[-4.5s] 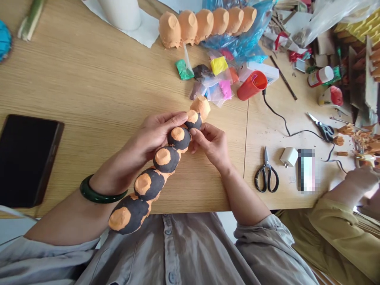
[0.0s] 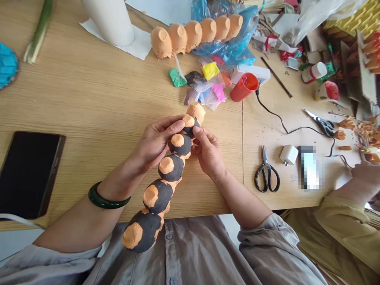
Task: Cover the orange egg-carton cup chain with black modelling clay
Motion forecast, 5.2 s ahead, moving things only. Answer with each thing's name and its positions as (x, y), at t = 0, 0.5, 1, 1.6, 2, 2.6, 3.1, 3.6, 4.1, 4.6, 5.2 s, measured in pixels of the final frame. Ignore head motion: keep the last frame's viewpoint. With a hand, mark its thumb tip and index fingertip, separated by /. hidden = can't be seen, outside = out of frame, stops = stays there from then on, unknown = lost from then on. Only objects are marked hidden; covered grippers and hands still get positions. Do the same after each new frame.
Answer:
orange egg-carton cup chain with black clay bands: (173, 165) (166, 156) (162, 156) (157, 157) (154, 155) stops
small clear bag of black clay: (195, 80) (195, 80) (195, 80) (195, 80) (195, 80) (207, 69) (188, 117) (187, 119) (185, 119) (189, 119) (187, 122)
left hand: (190, 121)/(191, 118) (179, 110)/(184, 113) (175, 108)/(171, 102) (170, 119)/(166, 107) (167, 116)/(168, 108) (154, 106)/(161, 94) (190, 133)/(185, 128) (186, 130)/(187, 129) (181, 127)/(183, 130) (187, 131)/(185, 135) (185, 133)/(184, 144)
right hand: (191, 124)/(193, 139) (190, 126)/(186, 125) (192, 128)/(188, 123) (192, 126)/(190, 124) (217, 94)/(209, 85) (223, 78)/(221, 89) (194, 122)/(191, 127) (190, 127)/(190, 129) (189, 127)/(188, 131) (193, 130)/(193, 139) (196, 128)/(196, 137)

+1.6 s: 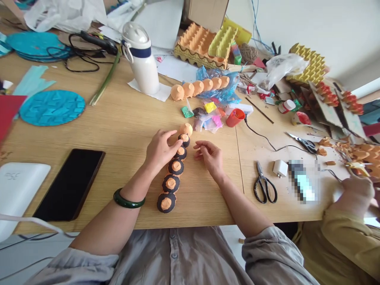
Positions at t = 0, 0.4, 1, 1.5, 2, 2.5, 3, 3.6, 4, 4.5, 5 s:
small clear bag of black clay: (199, 113) (199, 113) (208, 108) (197, 138) (196, 138) (194, 139) (197, 139) (195, 141) (194, 142) (192, 145) (190, 137)
left hand: (181, 140)/(178, 132) (180, 138)/(179, 133) (174, 131)/(178, 124) (198, 149)/(195, 145) (196, 147)/(196, 146) (192, 145)/(193, 147) (196, 148)/(194, 151) (195, 149)/(193, 157) (203, 151)/(196, 135) (197, 150)/(195, 127) (195, 144)/(189, 113)
right hand: (199, 145)/(197, 143) (216, 123)/(209, 117) (220, 113)/(218, 119) (203, 141)/(198, 145) (199, 144)/(198, 147) (198, 144)/(196, 148) (200, 147)/(200, 154) (202, 146)/(202, 152) (203, 144)/(207, 152) (205, 141)/(208, 142) (205, 140)/(201, 139)

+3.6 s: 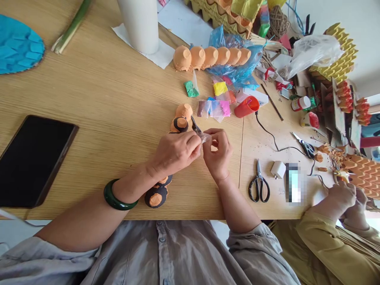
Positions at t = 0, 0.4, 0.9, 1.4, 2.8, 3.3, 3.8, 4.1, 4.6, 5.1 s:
small clear bag of black clay: (199, 131) (197, 132) (194, 135) (194, 125) (186, 134) (185, 135) (183, 136) stops
left hand: (196, 140)/(193, 149) (206, 143)/(201, 123) (198, 141)/(201, 111) (198, 135)/(198, 91) (194, 121)/(185, 132) (192, 122)/(184, 135) (191, 122)/(178, 141) (187, 118)/(179, 138) (187, 119)/(176, 139) unknown
right hand: (205, 137)/(205, 144) (207, 135)/(210, 145) (211, 133)/(213, 133) (211, 132)/(205, 129) (199, 141)/(189, 129) (198, 143)/(188, 131) (196, 144)/(185, 135) (197, 143)/(185, 133) (193, 146)/(180, 140) (194, 145)/(180, 141)

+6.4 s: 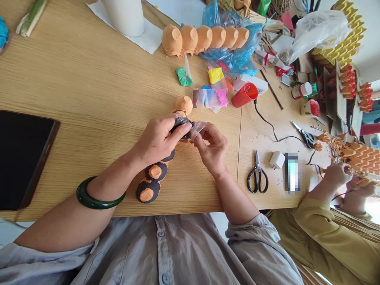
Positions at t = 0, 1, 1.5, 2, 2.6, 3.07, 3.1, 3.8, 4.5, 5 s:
small clear bag of black clay: (185, 129) (177, 117) (172, 112) (175, 114) (178, 118) (175, 115) (176, 115) (174, 113) (177, 114) (184, 124)
small pinch of black clay: hidden (198, 125) (202, 124) (205, 122) (200, 125) (204, 122) (204, 122) (210, 124) (215, 124) hidden
left hand: (189, 124)/(183, 134) (179, 107)/(180, 116) (175, 102)/(174, 109) (175, 104)/(175, 113) (179, 110)/(175, 123) (176, 105)/(177, 114) (176, 105)/(177, 113) (173, 102)/(175, 111) (176, 106)/(177, 115) (183, 114)/(178, 125)
right hand: (190, 131)/(190, 132) (197, 128)/(196, 124) (206, 118)/(203, 123) (206, 120)/(206, 118) (200, 123)/(203, 119) (207, 120)/(203, 118) (207, 119)/(202, 118) (208, 111)/(206, 125) (209, 126)/(210, 130) (208, 117)/(198, 132)

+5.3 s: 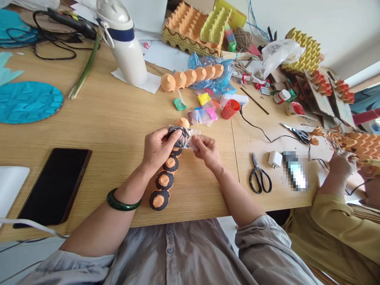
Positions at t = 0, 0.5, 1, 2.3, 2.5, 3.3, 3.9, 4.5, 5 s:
small clear bag of black clay: (181, 137) (199, 105) (193, 106) stops
small pinch of black clay: hidden hidden (192, 127) (188, 136) (190, 137) (187, 133) (180, 131) (190, 136) (193, 134)
left hand: (180, 131)/(177, 140) (171, 124)/(174, 131) (175, 126)/(179, 129) (185, 131)/(190, 134) (188, 134)/(193, 135) (184, 135)/(192, 128) (184, 127)/(178, 129) (179, 122)/(185, 139) (185, 125)/(190, 145)
right hand: (191, 134)/(194, 149) (203, 104)/(209, 114) (199, 133)/(194, 122) (188, 133)/(182, 146) (190, 133)/(184, 147) (194, 131)/(184, 147) (202, 133)/(188, 152) (194, 131)/(189, 131) (192, 134)/(190, 135)

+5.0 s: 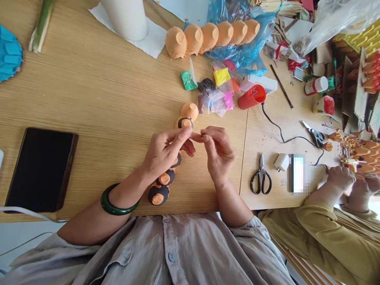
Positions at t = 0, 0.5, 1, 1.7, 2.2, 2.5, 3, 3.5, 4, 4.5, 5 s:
orange egg-carton cup chain with black clay bands: (175, 156) (175, 156) (175, 156) (178, 151) (180, 152) (179, 153) (178, 151) (180, 153) (192, 157) (193, 159) (194, 160)
small pinch of black clay: (203, 135) (206, 127) (205, 127) (204, 127) (194, 123) (178, 120) (175, 119) hidden hidden hidden hidden
left hand: (196, 126)/(198, 146) (178, 119)/(177, 111) (182, 120)/(179, 111) (178, 114)/(175, 115) (177, 110)/(174, 112) (178, 112)/(173, 110) (174, 108)/(171, 108) (179, 111)/(178, 113) (186, 116)/(186, 125) (194, 127)/(189, 129) (198, 132)/(189, 132)
right hand: (203, 135)/(199, 134) (207, 125)/(203, 126) (192, 130)/(189, 124) (203, 126)/(203, 126) (194, 125)/(194, 122) (180, 120)/(177, 122) (177, 123)/(171, 122) (194, 121)/(192, 111) (192, 125)/(188, 118) (194, 123)/(187, 120) (195, 121)/(187, 130)

